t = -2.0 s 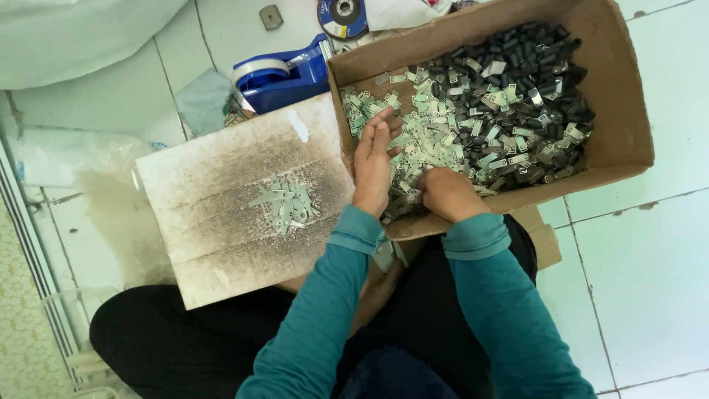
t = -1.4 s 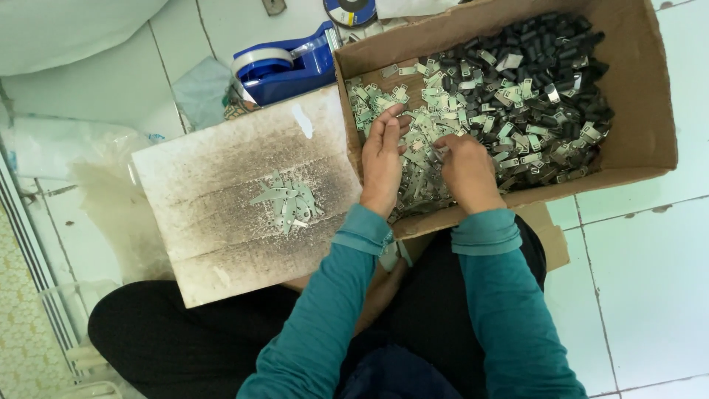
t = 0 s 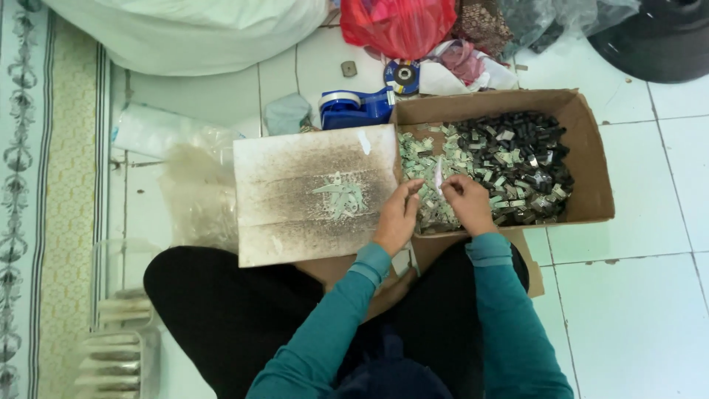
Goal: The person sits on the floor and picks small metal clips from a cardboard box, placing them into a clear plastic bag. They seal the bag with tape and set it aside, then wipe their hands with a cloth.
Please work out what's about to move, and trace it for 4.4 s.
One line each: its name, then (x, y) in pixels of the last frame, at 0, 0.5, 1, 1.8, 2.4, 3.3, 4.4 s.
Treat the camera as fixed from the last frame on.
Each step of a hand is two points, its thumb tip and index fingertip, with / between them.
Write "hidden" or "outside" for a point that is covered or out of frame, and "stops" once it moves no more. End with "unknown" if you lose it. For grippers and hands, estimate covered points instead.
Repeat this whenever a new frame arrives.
clear plastic bag: hidden hidden hidden (199, 212) (192, 275) outside (257, 250)
small silver metal clip: (439, 177) (348, 187) hidden hidden hidden hidden hidden
left hand: (414, 194)/(421, 178) (308, 207)/(315, 193) (208, 221)/(212, 207) (175, 222)/(161, 205) (163, 281)/(161, 238) outside (180, 253)/(185, 219)
right hand: (446, 182)/(442, 185) (358, 199)/(358, 195) (236, 221)/(230, 217) (222, 236)/(219, 237) (217, 221)/(214, 233) (206, 208)/(218, 203) (298, 209)/(303, 155)

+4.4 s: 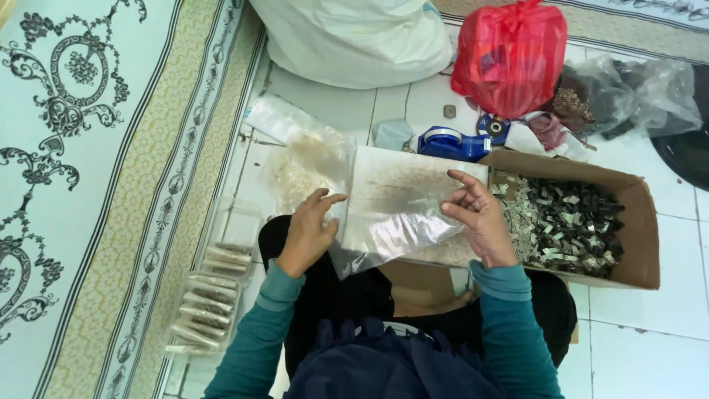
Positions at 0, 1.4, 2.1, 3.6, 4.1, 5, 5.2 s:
clear plastic bag: (397, 233) (409, 210) (430, 219) (434, 196) (430, 198) (450, 184) (424, 199)
left hand: (333, 220)/(345, 195) (394, 191)/(411, 185) (414, 200)/(428, 190) (415, 191)/(427, 166) (408, 183)/(430, 178) (419, 186)/(442, 160) (397, 194)/(413, 175)
right hand: (439, 209)/(452, 170) (428, 205)/(426, 195) (460, 191)/(462, 183) (430, 207)/(439, 201) (450, 206)/(456, 203) (430, 188)/(437, 185) (422, 196)/(430, 195)

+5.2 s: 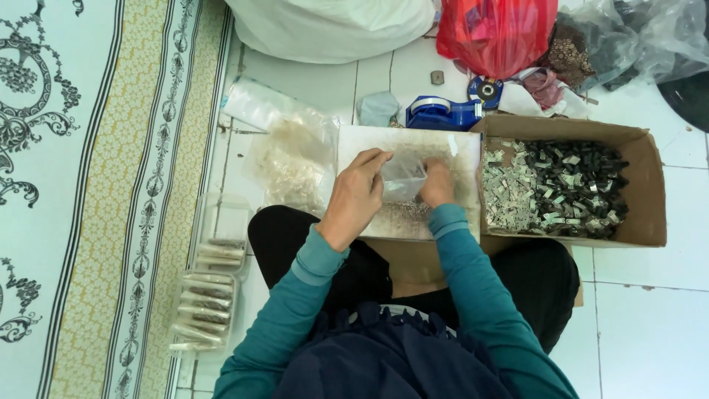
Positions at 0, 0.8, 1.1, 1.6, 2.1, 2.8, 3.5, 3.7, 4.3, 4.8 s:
clear plastic bag: (403, 177) (423, 175) (420, 160) (412, 168) (417, 174) (415, 158) (416, 176) stops
flat metal clip: hidden hidden hidden hidden hidden (430, 205) (453, 153) hidden hidden hidden
left hand: (375, 175)/(390, 153) (388, 168)/(402, 141) (392, 168)/(409, 137) (388, 176)/(399, 147) (385, 166)/(394, 139) (386, 164)/(398, 134) (385, 178)/(396, 148) stops
right hand: (413, 171)/(421, 169) (450, 139)/(455, 130) (414, 176)/(428, 168) (409, 177)/(417, 165) (444, 138)/(452, 120) (428, 210)/(426, 200) (461, 153)/(472, 138) (449, 150)/(455, 135) (435, 209)/(435, 204) (441, 196)/(443, 189)

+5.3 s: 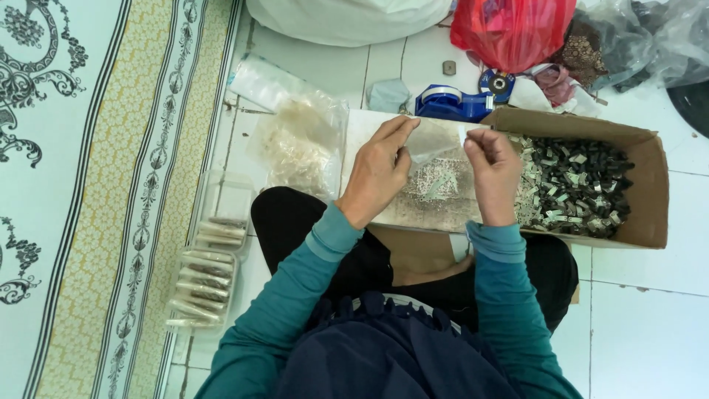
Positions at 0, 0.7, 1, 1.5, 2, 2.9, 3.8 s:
clear plastic bag: (436, 155) (438, 141) (438, 142) (447, 128) (435, 141) (443, 133) (444, 142)
flat metal clip: hidden (437, 191) (474, 142) hidden hidden hidden hidden
flat metal clip: hidden hidden hidden hidden hidden (459, 168) (484, 136)
left hand: (401, 149)/(415, 118) (405, 143)/(419, 114) (407, 143)/(422, 113) (419, 131)/(435, 97) (407, 146)/(418, 117) (413, 137)/(429, 106) (416, 149)/(428, 115)
right hand: (470, 141)/(468, 132) (439, 195)/(442, 190) (488, 147)/(491, 141) (454, 170)/(459, 163) (446, 184)/(447, 177) (450, 171)/(457, 161) (486, 140)/(494, 133)

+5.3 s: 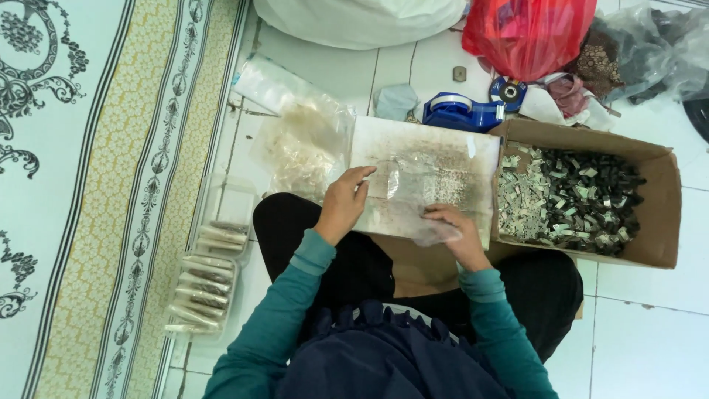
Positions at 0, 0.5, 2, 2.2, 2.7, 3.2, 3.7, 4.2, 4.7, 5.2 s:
left hand: (364, 182)/(374, 167) (420, 209)/(421, 200) (400, 226)/(400, 215) (402, 229)/(400, 223) (399, 209)/(393, 212) (400, 217)/(405, 213) (403, 217)/(401, 213) (402, 215)/(400, 211) (400, 207)/(401, 208) (400, 207)/(401, 208)
right hand: (426, 230)/(424, 218) (427, 233)/(424, 227) (412, 221)/(417, 210) (422, 228)/(422, 220) (429, 214)/(437, 204) (425, 214)/(422, 208) (416, 231)/(422, 214) (421, 217)/(425, 217) (418, 211)/(424, 207) (416, 209)/(428, 202)

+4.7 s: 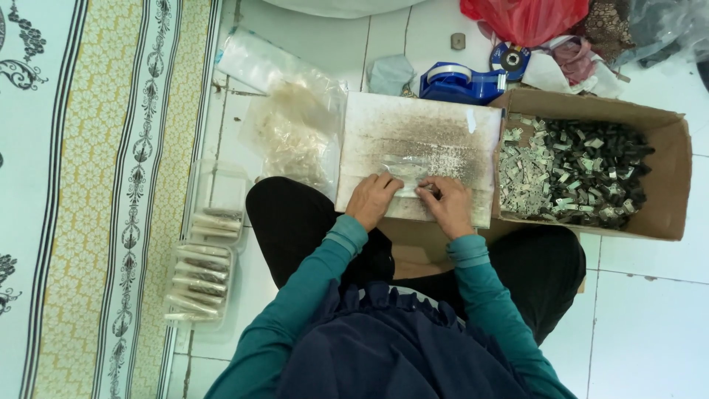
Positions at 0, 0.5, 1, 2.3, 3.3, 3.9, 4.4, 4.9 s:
clear plastic bag: (407, 180) (408, 176) (407, 175) (408, 171) stops
strip of clear tape: hidden hidden hidden hidden (486, 74) (485, 79) (496, 79) (505, 80)
left hand: (397, 186)/(398, 187) (397, 187)/(397, 188) (401, 189)/(397, 187) (397, 184)/(392, 178) (395, 177)/(402, 174) (396, 177)/(407, 173) (396, 176)/(404, 173) (393, 177)/(401, 175)
right hand: (415, 189)/(421, 185) (413, 188)/(425, 180) (415, 192)/(420, 189) (421, 183)/(423, 177) (500, 78)/(500, 73) (498, 78)/(500, 77) (516, 80)/(515, 72) (517, 76)/(525, 63)

